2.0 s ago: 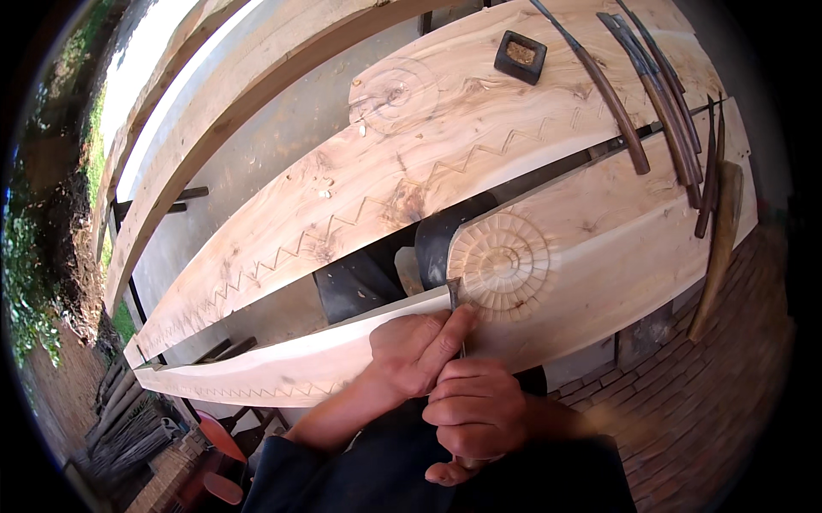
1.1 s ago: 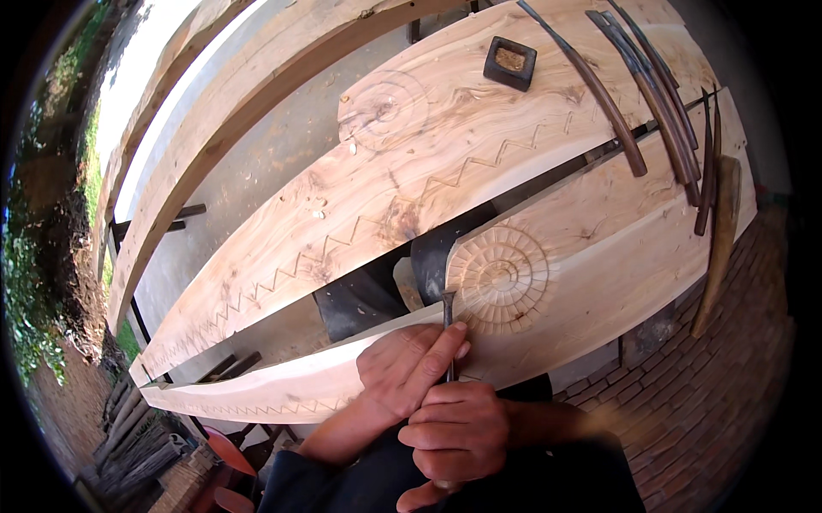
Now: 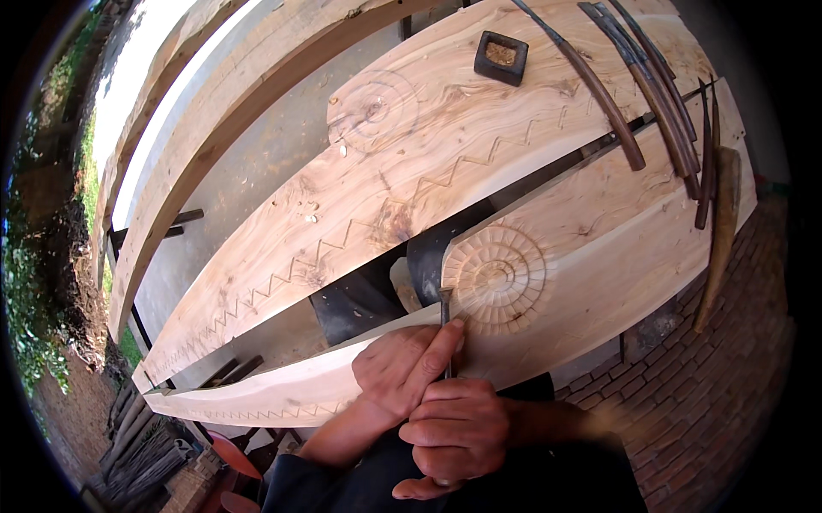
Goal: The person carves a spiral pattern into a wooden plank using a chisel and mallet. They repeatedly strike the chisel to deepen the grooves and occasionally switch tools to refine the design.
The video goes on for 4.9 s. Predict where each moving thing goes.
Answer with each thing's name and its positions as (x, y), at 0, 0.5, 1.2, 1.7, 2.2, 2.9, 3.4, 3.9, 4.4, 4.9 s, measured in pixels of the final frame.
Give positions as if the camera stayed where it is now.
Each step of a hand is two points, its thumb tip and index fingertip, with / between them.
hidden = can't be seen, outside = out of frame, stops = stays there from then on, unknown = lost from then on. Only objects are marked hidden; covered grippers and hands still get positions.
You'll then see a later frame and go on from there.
wood-handled chisel with flared steel blade: (448, 367) (441, 366) (448, 365) (448, 366) (435, 364) (438, 362) (433, 359) (438, 359) (439, 359) (433, 356)
right hand: (392, 485)/(439, 450) (371, 471)/(427, 449) (397, 477)/(449, 448) (394, 474)/(446, 445) (371, 474)/(425, 446) (372, 473)/(421, 441) (358, 468)/(412, 441) (368, 468)/(422, 441) (375, 468)/(429, 439) (366, 458)/(422, 436)

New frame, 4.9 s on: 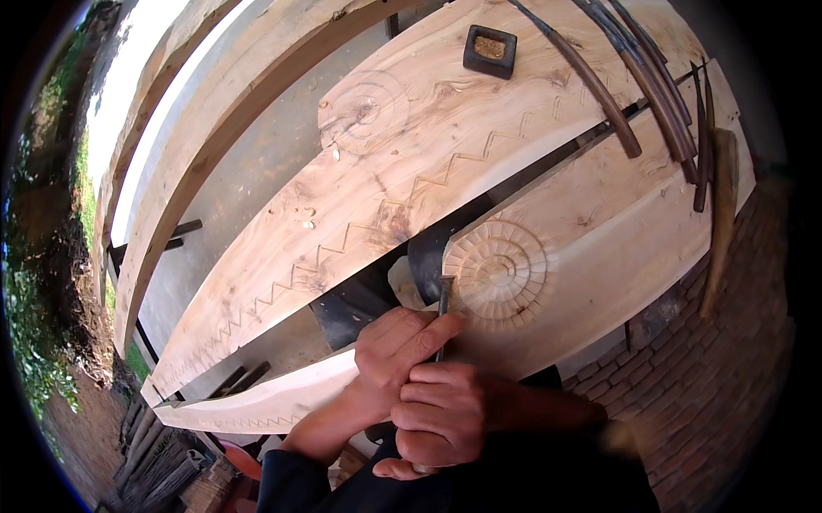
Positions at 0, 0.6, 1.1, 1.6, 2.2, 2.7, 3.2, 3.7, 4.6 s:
wood-handled chisel with flared steel blade: (439, 354) (421, 355) (439, 352) stops
left hand: (445, 345)/(459, 314) (437, 341)/(440, 305) (442, 350)/(458, 306) stops
right hand: (378, 459)/(432, 434) (355, 459)/(405, 438) (372, 468)/(427, 434) (371, 469)/(416, 429) (370, 468)/(415, 429) (365, 466)/(419, 430) (357, 463)/(416, 429) (366, 468)/(419, 430) (359, 459)/(414, 429)

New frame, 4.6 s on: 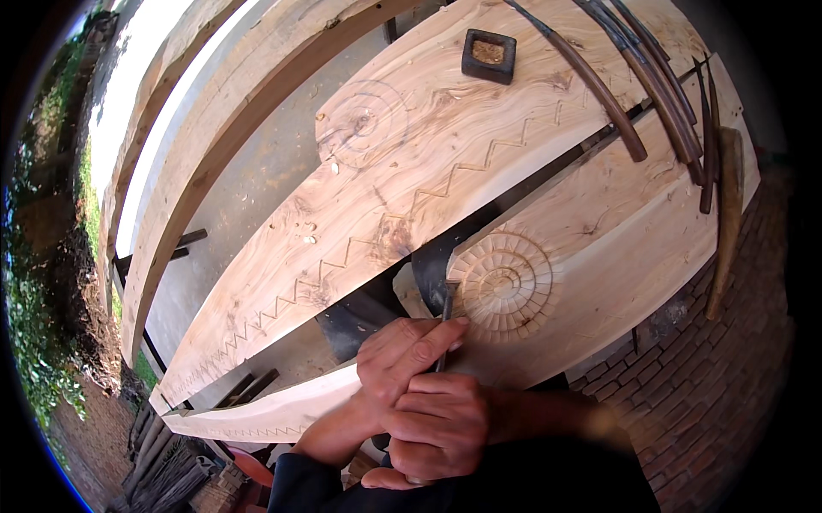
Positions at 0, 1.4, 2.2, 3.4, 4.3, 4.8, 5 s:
wood-handled chisel with flared steel blade: (441, 363) (424, 370) (437, 353) (434, 347) (436, 347) (412, 350) (418, 346)
left hand: (451, 361)/(461, 317) (446, 358)/(454, 322) (454, 345)/(461, 312) (453, 334)/(460, 308) (454, 338)/(463, 306) (433, 338)/(437, 294) (430, 337)/(442, 291)
right hand: (364, 473)/(419, 443) (355, 467)/(395, 443) (357, 460)/(419, 434) (355, 454)/(404, 428) (353, 446)/(410, 426) (325, 469)/(366, 428) (329, 462)/(371, 423)

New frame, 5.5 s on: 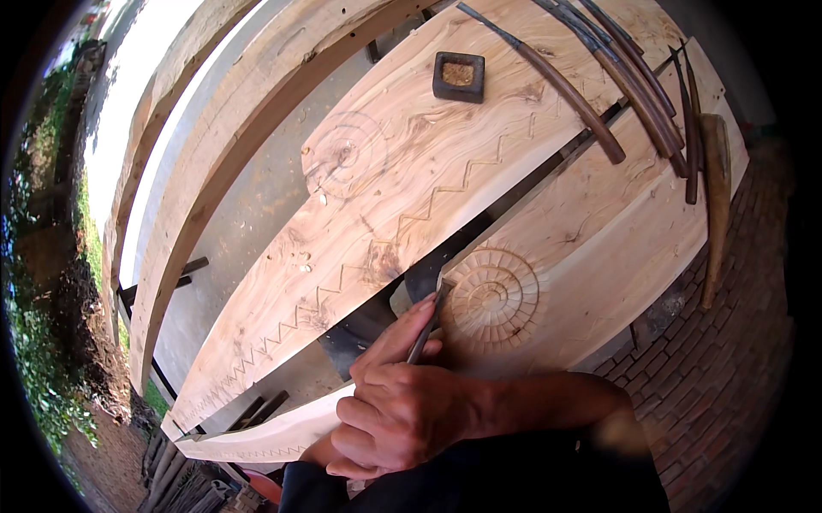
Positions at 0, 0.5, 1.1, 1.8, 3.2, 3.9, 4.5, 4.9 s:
wood-handled chisel with flared steel blade: (415, 354) (413, 352) (415, 346) (414, 344) (458, 363) (420, 350) stops
left hand: (435, 344)/(429, 303) (441, 343)/(428, 300) (435, 337)/(430, 301) (419, 343)/(428, 300) (464, 325)/(450, 280) (454, 338)/(434, 293) (452, 334)/(438, 291) (450, 330)/(440, 292)
right hand: (335, 457)/(380, 429) (336, 449)/(382, 428) (333, 447)/(376, 424) (333, 435)/(371, 416) (357, 466)/(414, 444) (337, 450)/(385, 426) (338, 440)/(386, 420) (338, 442)/(388, 420)

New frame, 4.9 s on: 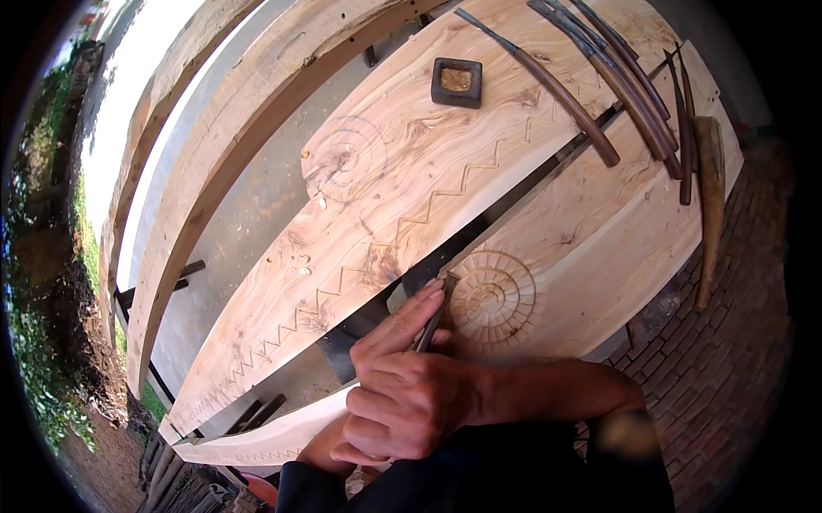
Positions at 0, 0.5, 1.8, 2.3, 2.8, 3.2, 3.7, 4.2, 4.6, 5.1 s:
wood-handled chisel with flared steel blade: (421, 346) (417, 341) (416, 355) (414, 339) (416, 336) (415, 335) (413, 325) (414, 323) (412, 319) (563, 280)
left hand: (449, 331)/(438, 294) (439, 332)/(440, 291) (451, 344)/(442, 295) (443, 333)/(444, 287) (444, 329)/(445, 285) (446, 329)/(444, 283) (428, 328)/(435, 283) (436, 335)/(440, 284) (440, 335)/(441, 283) (547, 340)/(504, 252)
right hand: (339, 443)/(388, 421) (333, 426)/(374, 410) (336, 440)/(374, 422) (327, 420)/(366, 408) (325, 420)/(368, 407) (324, 416)/(366, 404) (312, 407)/(357, 396) (313, 402)/(356, 395) (311, 394)/(352, 387) (741, 284)/(636, 318)

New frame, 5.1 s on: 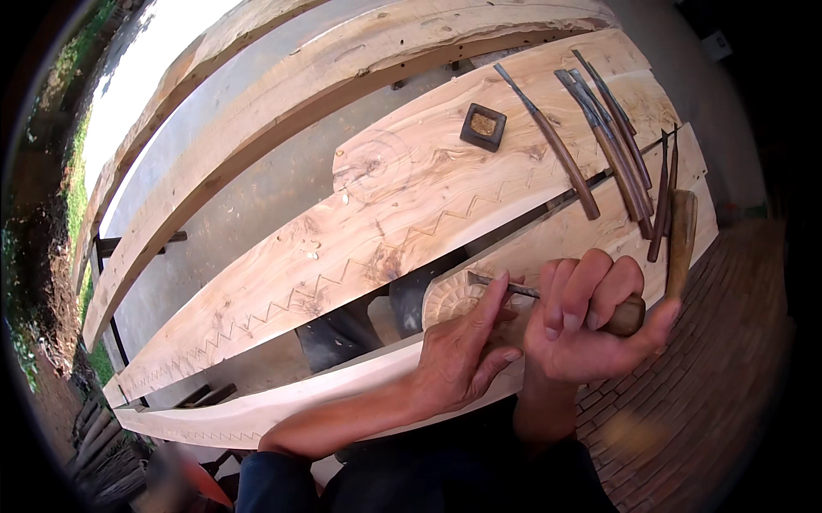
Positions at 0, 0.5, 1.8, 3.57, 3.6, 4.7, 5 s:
wood-handled chisel with flared steel blade: (542, 295) (538, 285) (530, 276) (541, 292) stops
left hand: (518, 353)/(495, 269) (525, 356)/(499, 263) (530, 356)/(491, 259) (537, 383)/(505, 266) stops
right hand: (686, 303)/(599, 325) (674, 264)/(603, 303) (651, 233)/(592, 288) (672, 302)/(597, 318) stops

